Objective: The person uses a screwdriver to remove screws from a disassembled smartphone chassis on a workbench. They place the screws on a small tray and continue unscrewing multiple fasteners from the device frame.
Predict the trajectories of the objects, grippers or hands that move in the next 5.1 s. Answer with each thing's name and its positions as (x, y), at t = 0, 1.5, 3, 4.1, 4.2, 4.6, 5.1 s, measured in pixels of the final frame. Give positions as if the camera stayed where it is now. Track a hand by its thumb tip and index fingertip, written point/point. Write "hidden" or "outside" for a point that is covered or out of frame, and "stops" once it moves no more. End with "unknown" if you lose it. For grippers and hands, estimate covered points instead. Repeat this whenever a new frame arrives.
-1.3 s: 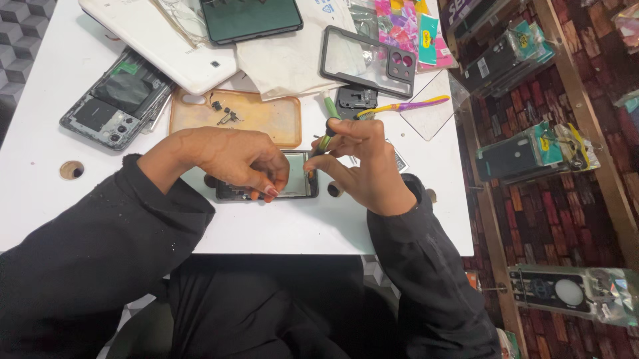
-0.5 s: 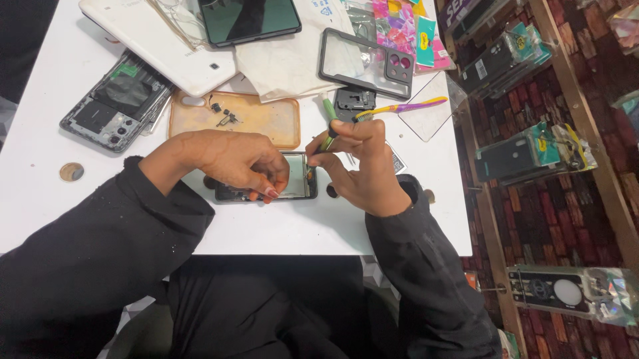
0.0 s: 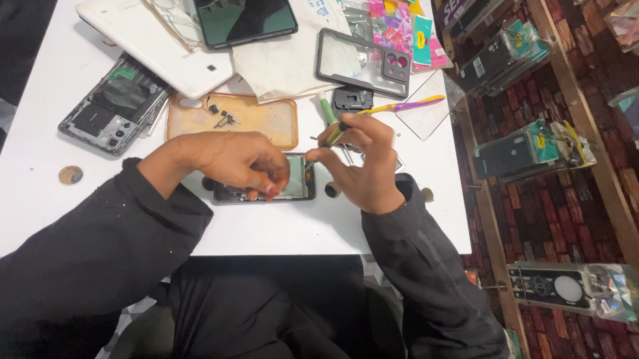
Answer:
green and black precision screwdriver: (332, 139) (331, 176) (347, 136) (327, 157) stops
black phone chassis with silver inner plate: (265, 179) (266, 182) (270, 170) (269, 164) stops
left hand: (272, 195)/(270, 195) (304, 156)/(309, 157) (296, 202)/(296, 182) (291, 199)/(288, 171) stops
right hand: (315, 152)/(352, 123) (322, 159)/(312, 147) (330, 136)/(330, 130) (325, 164)/(315, 151) (326, 164)/(317, 152) stops

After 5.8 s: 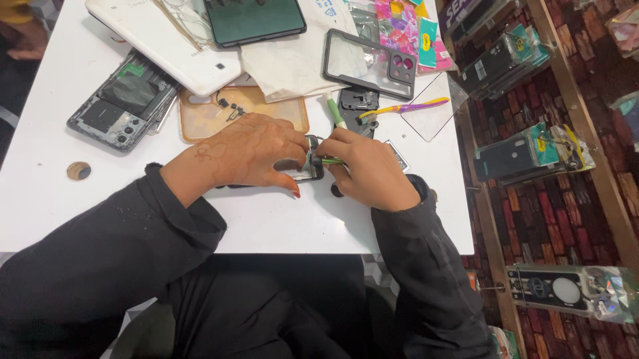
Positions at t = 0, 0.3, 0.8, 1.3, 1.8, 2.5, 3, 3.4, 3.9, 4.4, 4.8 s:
green and black precision screwdriver: (332, 161) (332, 161) (345, 129) (355, 127) (350, 129) (345, 131) (341, 135) (335, 137) (336, 137) (344, 133) (345, 134)
left hand: (295, 198)/(294, 171) (295, 198)/(294, 171) (301, 199)/(314, 164) (302, 198)/(305, 168) (300, 198)/(304, 168) (301, 199)/(308, 167) stops
right hand: (332, 168)/(320, 155) (331, 170)/(320, 156) (340, 133)/(342, 116) (353, 127)/(381, 104) (348, 129)/(370, 109) (341, 134)/(360, 107) (331, 147)/(359, 118) (340, 146)/(348, 126) (338, 141)/(353, 122) (344, 135)/(364, 115) (338, 135)/(364, 116)

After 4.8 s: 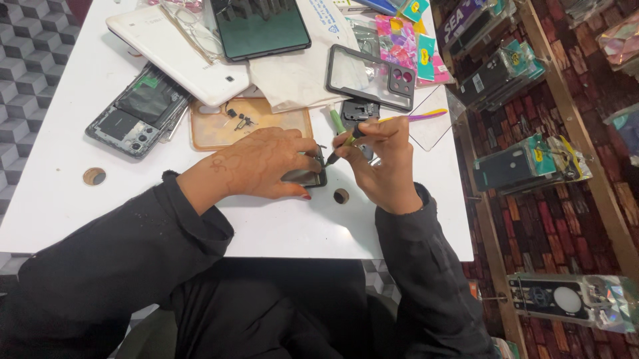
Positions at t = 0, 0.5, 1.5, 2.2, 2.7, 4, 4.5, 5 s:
green and black precision screwdriver: (346, 144) (348, 142) (348, 142) (340, 139) (338, 133) hidden (303, 95) (295, 112)
left hand: (305, 201)/(313, 177) (303, 201)/(314, 177) (304, 199)/(313, 176) (301, 195)/(309, 172) (296, 189)/(301, 169) (263, 128)/(258, 123) (257, 137)/(266, 122) (268, 120)/(281, 113)
right hand: (340, 144)/(365, 126) (336, 150)/(364, 126) (332, 153)/(366, 123) (328, 156)/(358, 125) (320, 136)/(358, 109) (315, 102)/(321, 81) (296, 110)/(307, 70) (300, 124)/(283, 95)

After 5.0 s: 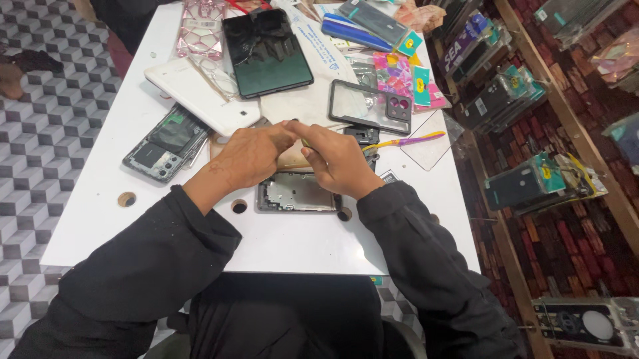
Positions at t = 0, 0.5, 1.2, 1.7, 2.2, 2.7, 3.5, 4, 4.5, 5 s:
green and black precision screwdriver: (303, 140) (316, 126) (320, 152) (316, 138) (308, 153) (305, 166) stops
left hand: (279, 148)/(291, 141) (278, 137)/(290, 135) (298, 150)/(299, 143) (284, 171)/(276, 160) (268, 192)/(261, 174) stops
right hand: (307, 150)/(291, 124) (314, 141)/(319, 100) (313, 147)/(305, 141) (308, 148)/(307, 142) (303, 165)/(299, 157) (302, 179)/(299, 171) stops

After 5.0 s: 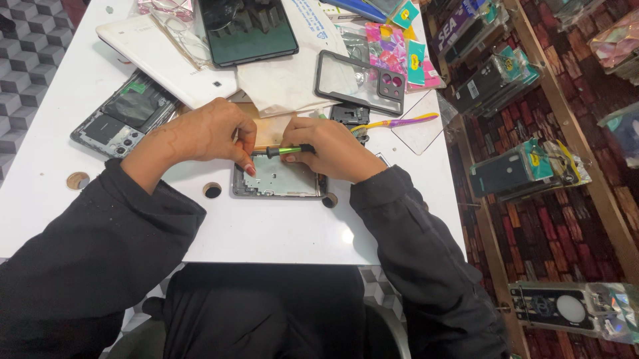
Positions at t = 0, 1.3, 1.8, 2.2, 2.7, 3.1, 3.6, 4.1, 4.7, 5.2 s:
green and black precision screwdriver: (290, 151) (277, 154) (280, 153) (275, 153) (283, 152) (279, 153) (283, 150) (283, 151) (285, 145) (305, 97)
left hand: (249, 172)/(242, 155) (244, 168)/(239, 155) (246, 174)/(236, 156) (249, 173)/(237, 156) (247, 171)/(238, 156) (247, 174)/(236, 157) (247, 173)/(237, 156) (248, 174)/(237, 157) (248, 175)/(238, 157) (266, 182)/(276, 157)
right hand: (285, 161)/(286, 152) (283, 159)/(274, 151) (282, 164)/(279, 152) (294, 161)/(278, 151) (285, 165)/(281, 150) (279, 161)/(283, 151) (286, 159)/(288, 149) (285, 158)/(286, 148) (286, 160)/(289, 144) (296, 110)/(303, 84)

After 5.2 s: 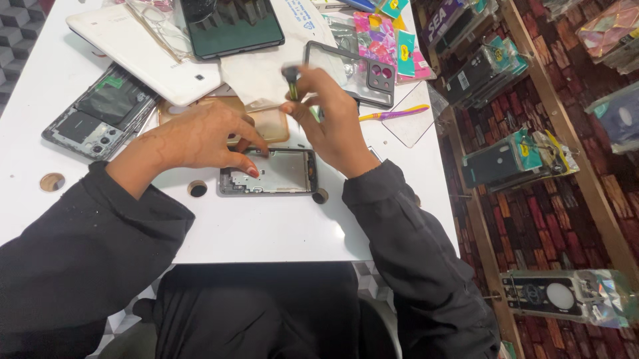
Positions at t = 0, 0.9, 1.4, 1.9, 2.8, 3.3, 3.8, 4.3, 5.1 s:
green and black precision screwdriver: (294, 90) (283, 115) (278, 120) (275, 122) (281, 122) (283, 127) (286, 126) (289, 127) (280, 122)
left hand: (256, 179)/(265, 152) (253, 181)/(250, 166) stops
right hand: (285, 104)/(291, 77) (282, 113)/(299, 86) (274, 120)/(289, 88) (275, 137)/(285, 99) (279, 129)/(295, 96) (279, 138)/(311, 113) (280, 132)/(312, 111) (275, 131)/(314, 113) (279, 124)/(298, 102)

